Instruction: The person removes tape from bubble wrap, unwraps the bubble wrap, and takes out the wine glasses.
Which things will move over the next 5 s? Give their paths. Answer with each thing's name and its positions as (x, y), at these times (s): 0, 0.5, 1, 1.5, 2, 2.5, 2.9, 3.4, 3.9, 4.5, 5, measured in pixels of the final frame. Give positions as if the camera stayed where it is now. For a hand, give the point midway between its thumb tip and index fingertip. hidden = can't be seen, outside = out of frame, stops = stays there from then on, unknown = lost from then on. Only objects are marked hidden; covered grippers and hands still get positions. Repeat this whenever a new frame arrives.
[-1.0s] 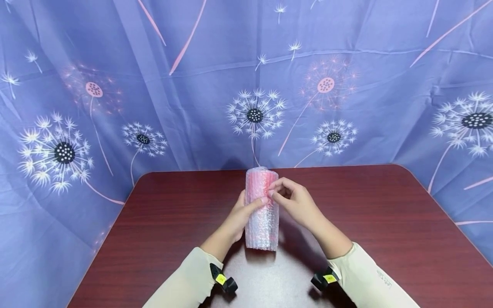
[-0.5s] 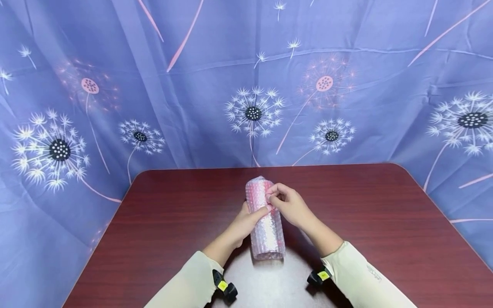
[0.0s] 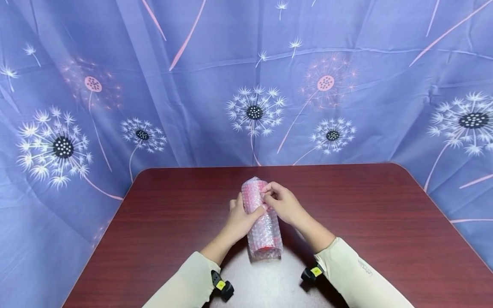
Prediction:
clear bubble wrap sheet: (261, 220) (245, 223) (253, 225) (244, 227) stops
red plastic wine glass: (260, 216) (244, 218) (253, 220) (246, 223) (241, 223) (241, 222) (245, 221) (245, 221) (246, 221) (249, 221) (250, 221)
left hand: (256, 199) (239, 202) (242, 206) (227, 208) (218, 210) (225, 206) (229, 207) (229, 214) (230, 217) (232, 219) (232, 221)
right hand: (265, 195) (247, 198) (243, 200) (230, 206) (221, 213) (224, 212) (233, 211) stops

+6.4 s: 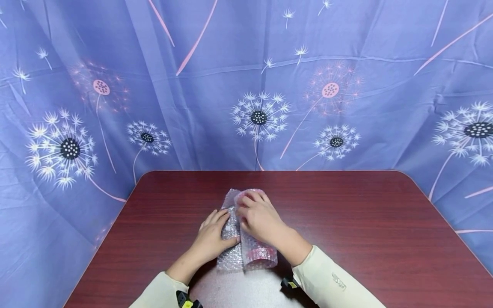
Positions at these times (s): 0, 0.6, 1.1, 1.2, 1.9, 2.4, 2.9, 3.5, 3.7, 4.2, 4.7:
red plastic wine glass: (257, 225) (258, 225) (261, 225) (262, 225) (265, 225) (266, 224) (268, 224) (269, 223) (271, 223) stops
right hand: (243, 217) (244, 217) (247, 216) (247, 216) (251, 215) (253, 215) (257, 215) (261, 214) (262, 214) (263, 214) (267, 214)

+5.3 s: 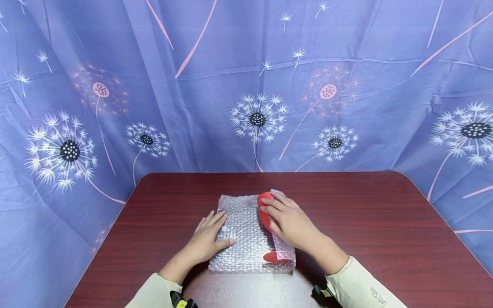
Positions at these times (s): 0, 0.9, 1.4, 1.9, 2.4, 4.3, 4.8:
red plastic wine glass: (273, 224) (275, 224) (276, 223) (276, 223) (275, 223) (283, 224) (286, 223)
right hand: (268, 215) (270, 215) (269, 218) (270, 216) (270, 215) (279, 214) (284, 217)

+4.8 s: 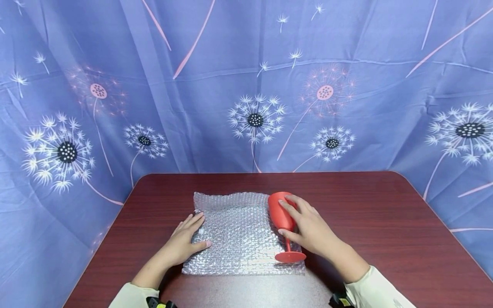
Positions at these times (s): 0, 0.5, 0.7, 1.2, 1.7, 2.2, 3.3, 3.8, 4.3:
red plastic wine glass: (284, 223) (289, 223) (290, 223) (290, 223) (290, 219) (297, 212) (318, 194) (329, 184) (334, 184)
right hand: (283, 217) (290, 216) (293, 216) (298, 221) (299, 220) (307, 214) (314, 210) (323, 197) (329, 196)

